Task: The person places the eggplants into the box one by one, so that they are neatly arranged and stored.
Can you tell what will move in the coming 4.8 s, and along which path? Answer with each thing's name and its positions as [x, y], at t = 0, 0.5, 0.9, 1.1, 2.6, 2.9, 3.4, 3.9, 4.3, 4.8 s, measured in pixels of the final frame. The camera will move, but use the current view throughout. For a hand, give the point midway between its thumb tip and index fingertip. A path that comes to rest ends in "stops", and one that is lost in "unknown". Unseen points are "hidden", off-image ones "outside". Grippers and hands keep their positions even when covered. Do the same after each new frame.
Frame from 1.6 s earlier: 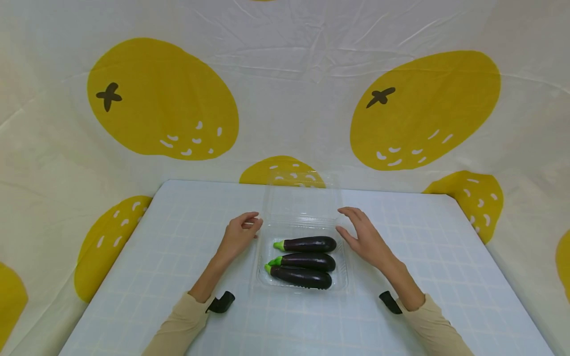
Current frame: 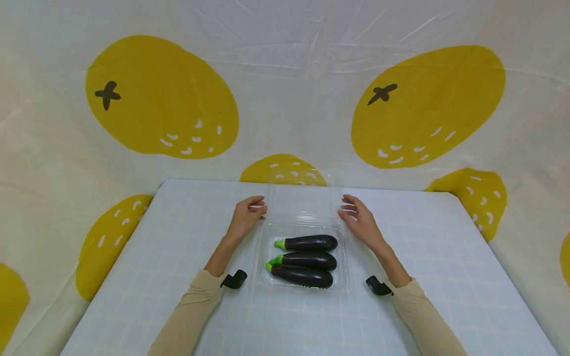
clear plastic clamshell box: [304, 232] [303, 230] [304, 228] [304, 228] [306, 237] [306, 242] [305, 252] stops
left hand: [263, 204] [263, 202] [262, 201] [262, 201] [260, 212] [258, 216] [257, 226] [258, 230] [257, 234] [254, 248]
right hand: [341, 205] [344, 203] [347, 202] [347, 201] [351, 220] [351, 226] [353, 236] [351, 242] [351, 250] [352, 263]

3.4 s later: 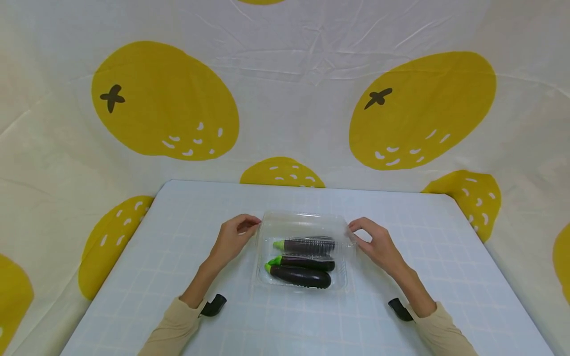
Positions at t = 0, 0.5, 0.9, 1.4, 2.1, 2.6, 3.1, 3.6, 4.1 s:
left hand: [257, 226] [257, 230] [256, 234] [253, 248] [252, 280] [252, 288] stops
right hand: [350, 236] [349, 242] [348, 250] [349, 262] [351, 278] [351, 298] [352, 298] [351, 295] [350, 294]

